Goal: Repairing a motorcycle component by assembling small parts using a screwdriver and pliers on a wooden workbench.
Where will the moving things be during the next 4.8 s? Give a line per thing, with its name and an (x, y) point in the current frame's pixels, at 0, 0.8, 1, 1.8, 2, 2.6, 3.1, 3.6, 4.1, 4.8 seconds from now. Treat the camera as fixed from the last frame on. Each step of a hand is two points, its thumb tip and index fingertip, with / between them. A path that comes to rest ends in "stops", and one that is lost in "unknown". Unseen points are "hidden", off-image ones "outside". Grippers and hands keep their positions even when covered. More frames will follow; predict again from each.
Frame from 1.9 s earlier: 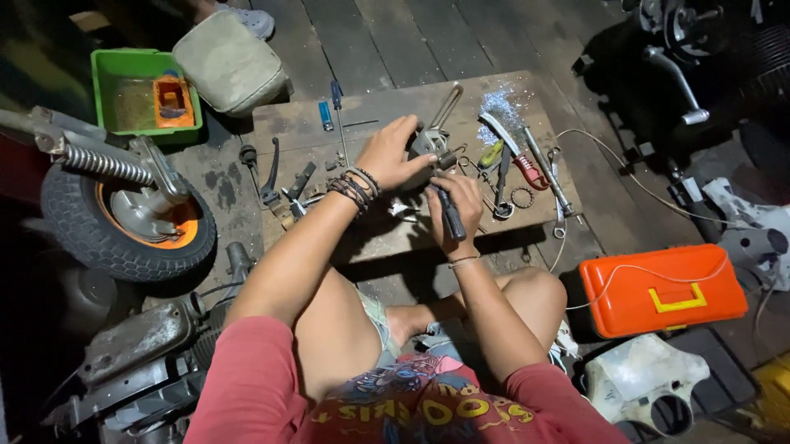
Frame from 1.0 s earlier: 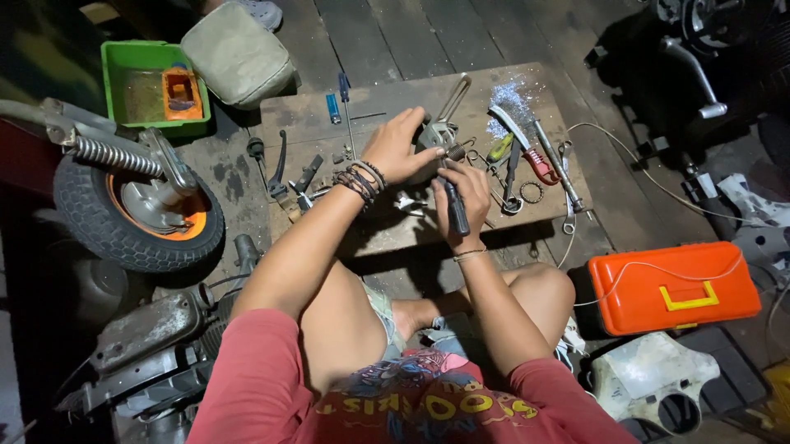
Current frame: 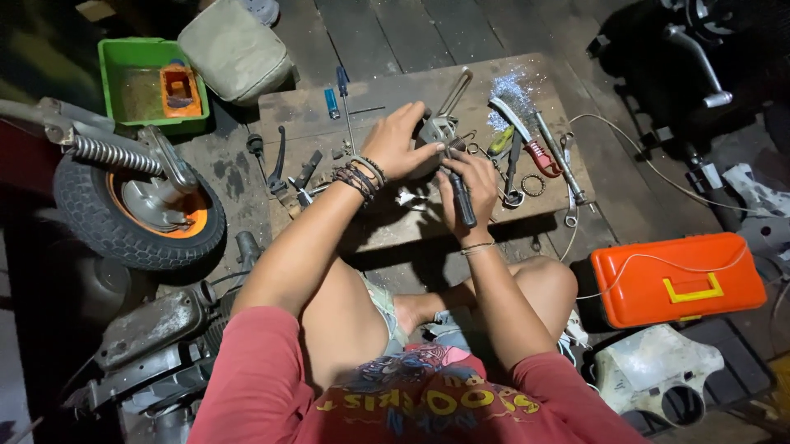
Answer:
right hand: (437, 170)/(443, 162) (437, 168)/(442, 159) (434, 170)/(438, 162) (432, 176)/(436, 167) (433, 174)/(438, 166) (434, 175)/(439, 168) (437, 175)/(441, 167) (433, 178)/(437, 172) stops

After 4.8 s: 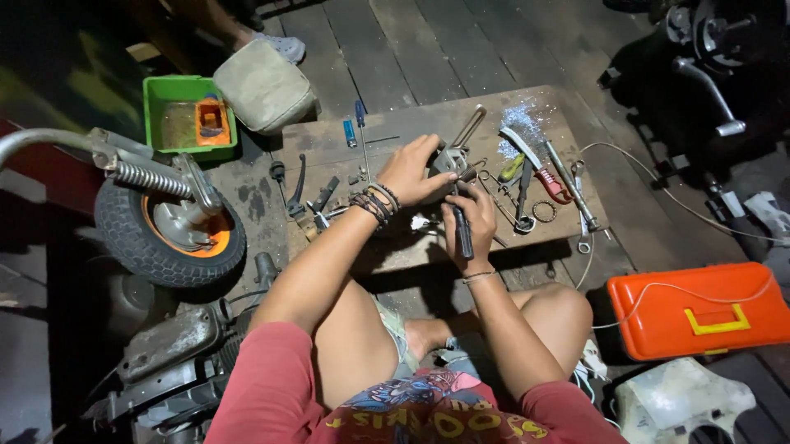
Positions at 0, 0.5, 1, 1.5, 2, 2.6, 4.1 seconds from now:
black-handled screwdriver: (463, 229) (461, 230) (462, 229) (467, 233) (475, 226) (475, 222) (513, 219)
left hand: (449, 178)/(439, 154) (451, 176)/(439, 154) (451, 176)/(441, 155) (450, 175)/(437, 156) (451, 176)/(437, 155) (449, 175)/(437, 152) (432, 154)/(437, 127)
right hand: (443, 203)/(446, 199) (442, 207)/(446, 203) (444, 203)/(447, 199) (447, 203)/(445, 201) (458, 199)/(457, 196) (453, 197)/(454, 195) (493, 196)/(490, 190)

